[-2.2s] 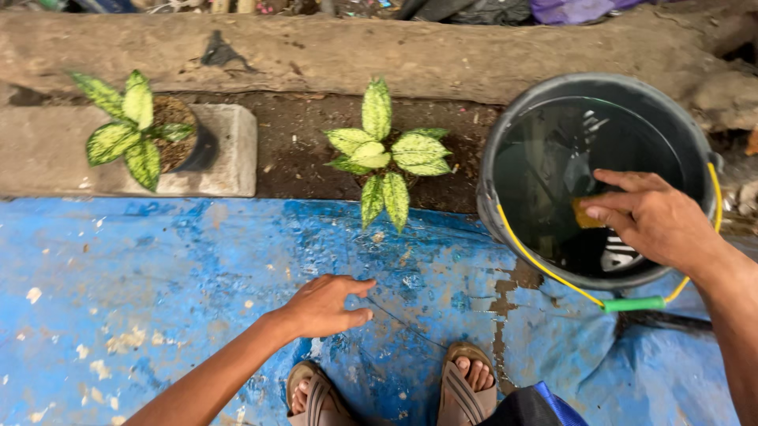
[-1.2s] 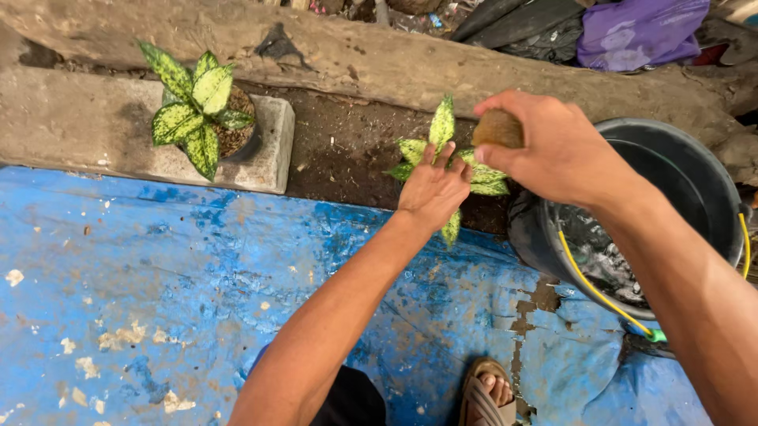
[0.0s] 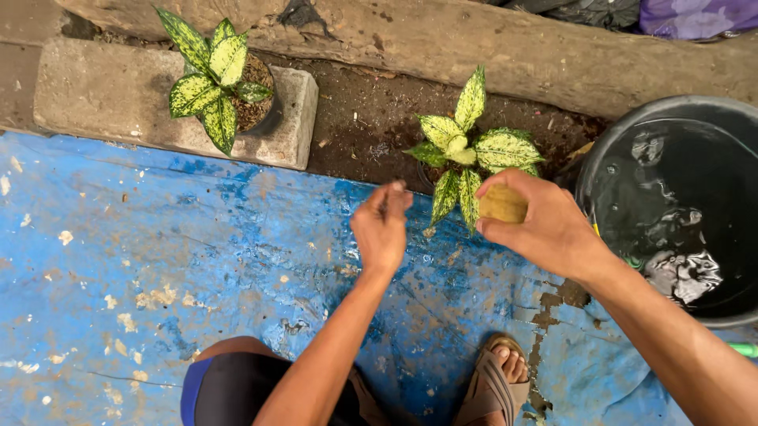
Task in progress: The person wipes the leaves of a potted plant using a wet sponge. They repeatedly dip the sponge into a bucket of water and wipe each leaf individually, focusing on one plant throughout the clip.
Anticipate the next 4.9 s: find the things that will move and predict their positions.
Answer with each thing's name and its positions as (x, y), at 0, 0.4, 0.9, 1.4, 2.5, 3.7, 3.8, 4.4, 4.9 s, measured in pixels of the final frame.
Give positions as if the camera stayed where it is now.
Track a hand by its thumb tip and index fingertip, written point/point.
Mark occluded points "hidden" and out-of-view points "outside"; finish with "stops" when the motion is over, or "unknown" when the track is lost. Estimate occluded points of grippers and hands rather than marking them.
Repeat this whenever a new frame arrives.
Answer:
yellow sponge: (502, 206) (652, 171) (654, 172) (494, 151) (462, 177) (458, 180) (458, 179) (464, 186) (490, 229)
left hand: (402, 187)/(401, 180) (436, 200)/(425, 190) (467, 199)/(452, 181) (466, 193)/(456, 172) (426, 168)/(429, 153) (424, 165)/(428, 161) (423, 162)/(426, 158) (394, 171)/(396, 163) (421, 179)/(421, 184)
right hand: (480, 225)/(484, 196) (635, 181)/(641, 166) (632, 181)/(617, 180) (479, 156)/(479, 149) (453, 186)/(451, 136) (450, 190)/(445, 137) (450, 191)/(446, 139) (459, 201)/(454, 155) (480, 244)/(481, 239)

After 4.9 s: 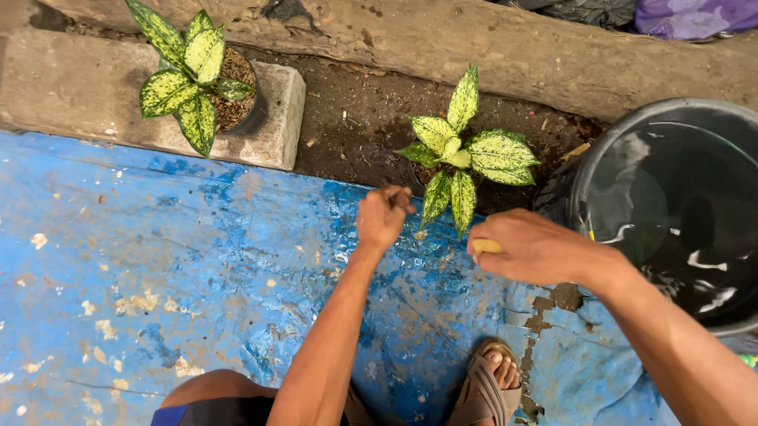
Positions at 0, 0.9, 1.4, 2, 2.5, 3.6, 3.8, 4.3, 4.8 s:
yellow sponge: (487, 246) (472, 156) (499, 268) (656, 204) (536, 196) (450, 179) (448, 180) (441, 184) (432, 199)
left hand: (409, 189)/(408, 193) (439, 177)/(437, 172) (473, 185)/(464, 165) (448, 187)/(434, 164) (459, 183)/(451, 169) (446, 194)/(452, 168) (441, 188)/(449, 170) (413, 161)/(449, 167) (412, 157)/(440, 171)
right hand: (477, 262)/(477, 256) (445, 168)/(455, 182) (478, 267)/(481, 280) (651, 212)/(645, 184) (525, 205)/(513, 189) (464, 190)/(450, 166) (463, 190)/(444, 169) (465, 199)/(445, 177) (456, 212)/(438, 191)

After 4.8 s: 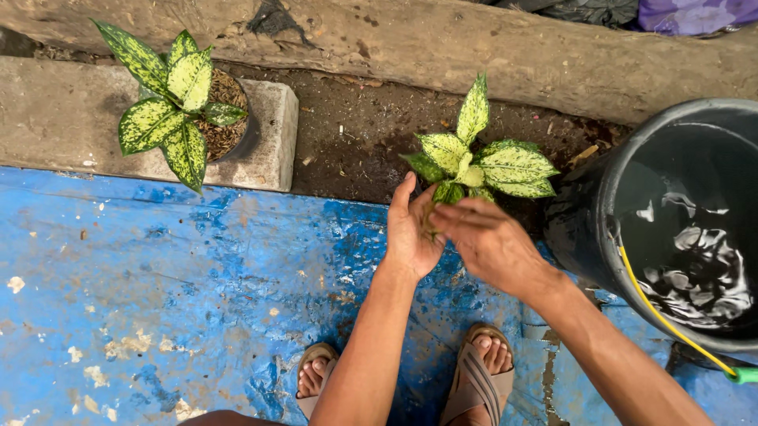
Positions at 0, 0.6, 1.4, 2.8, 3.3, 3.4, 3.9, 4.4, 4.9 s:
yellow sponge: (430, 220) (471, 261) (480, 211) (454, 200) (445, 203) (450, 200) (437, 223) (437, 218) (498, 243)
left hand: (409, 176)/(440, 186) (447, 209)/(443, 180) (446, 203)/(445, 189) (442, 198)/(449, 182) (422, 185)/(441, 186) (421, 185)/(443, 187) (422, 184)/(443, 186) (423, 188)/(444, 190) (441, 210)/(444, 192)
right hand: (456, 232)/(436, 212) (490, 268)/(472, 253) (488, 225)/(488, 204) (466, 218)/(466, 192) (469, 223)/(455, 205) (470, 222)/(459, 201) (453, 247)/(440, 232) (457, 237)/(446, 221) (515, 247)/(506, 226)

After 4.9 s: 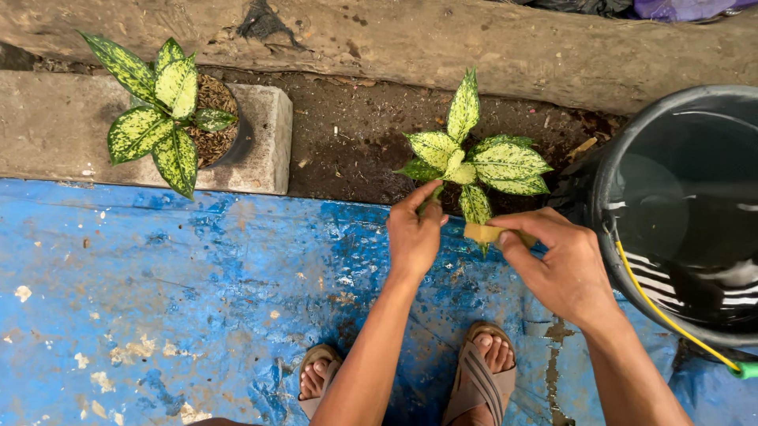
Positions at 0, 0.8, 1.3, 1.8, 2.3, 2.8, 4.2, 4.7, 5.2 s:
yellow sponge: (488, 233) (444, 189) (432, 205) (463, 281) (460, 199) (426, 219) (452, 243) (458, 250) (461, 204)
potted plant with speckled leaves: (461, 169) (461, 169) (461, 169) (461, 169) (461, 169) (461, 169) (449, 156) (439, 152) (439, 152)
left hand: (434, 203)/(437, 184) (437, 207)/(438, 187) (392, 187)/(431, 184) (449, 223)/(439, 186) (436, 203)/(440, 199) (419, 192)/(437, 210) (392, 127)/(389, 141) (360, 148)/(358, 183) (416, 193)/(414, 178)
right hand: (504, 237)/(495, 216) (461, 199)/(451, 184) (450, 215)/(439, 205) (479, 282)/(470, 272) (470, 216)/(472, 191) (440, 251)/(429, 230) (460, 231)/(479, 192) (464, 242)/(461, 229) (473, 204)/(468, 184)

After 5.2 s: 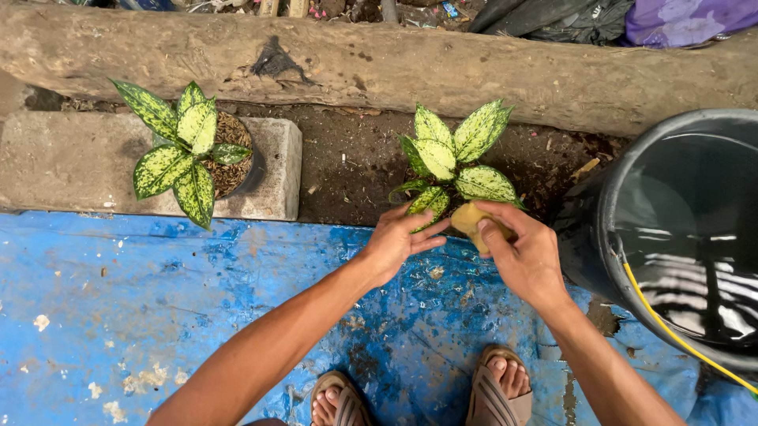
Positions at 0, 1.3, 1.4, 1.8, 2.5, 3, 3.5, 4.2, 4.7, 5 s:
yellow sponge: (473, 224) (441, 198) (435, 203) (438, 208) (421, 267) (455, 284) (447, 197) (430, 198) (419, 231) (425, 238)
left hand: (428, 212)/(425, 197) (436, 243)/(438, 205) (436, 238)/(440, 201) (396, 192)/(445, 199) (414, 199)/(436, 201) (425, 234)/(438, 193) (425, 209)/(427, 189) (415, 204)/(426, 201) (421, 199)/(423, 205) (430, 216)/(425, 202)
right hand: (484, 224)/(478, 204) (457, 214)/(442, 195) (458, 230)/(438, 202) (459, 225)/(440, 211) (439, 274)/(427, 262) (464, 282)/(454, 273) (458, 217)/(460, 216) (448, 213)/(435, 199) (441, 244)/(427, 233) (441, 255)/(430, 242)

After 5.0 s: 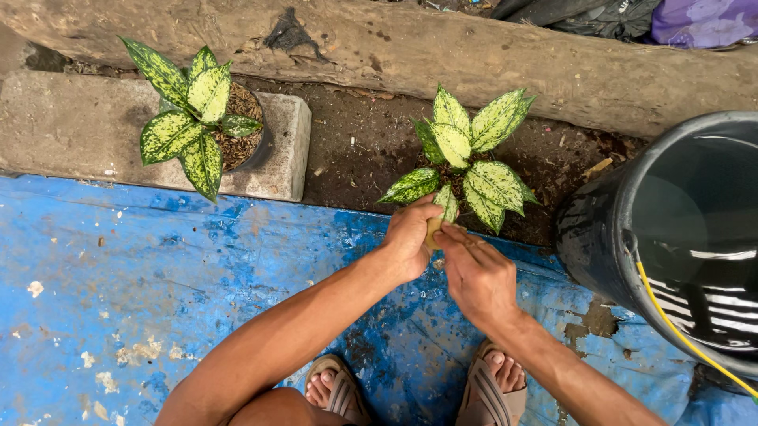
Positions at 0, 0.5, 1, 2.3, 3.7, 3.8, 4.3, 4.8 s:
yellow sponge: (435, 230) (433, 256) (498, 270) (486, 260) (444, 207) (449, 199) (439, 219) (468, 264)
left hand: (439, 208)/(433, 194) (434, 201)/(432, 187) (448, 228)/(448, 199) (451, 200)/(451, 182) (420, 182)/(445, 176) (413, 176)/(445, 176) (417, 174)/(437, 172) (445, 204)/(447, 171)
right hand: (449, 248)/(440, 234) (447, 274)/(441, 257) (505, 274)/(502, 256) (495, 250)/(481, 244) (468, 215)/(452, 206) (469, 215)/(454, 205) (461, 236)/(447, 225) (473, 262)/(464, 249)

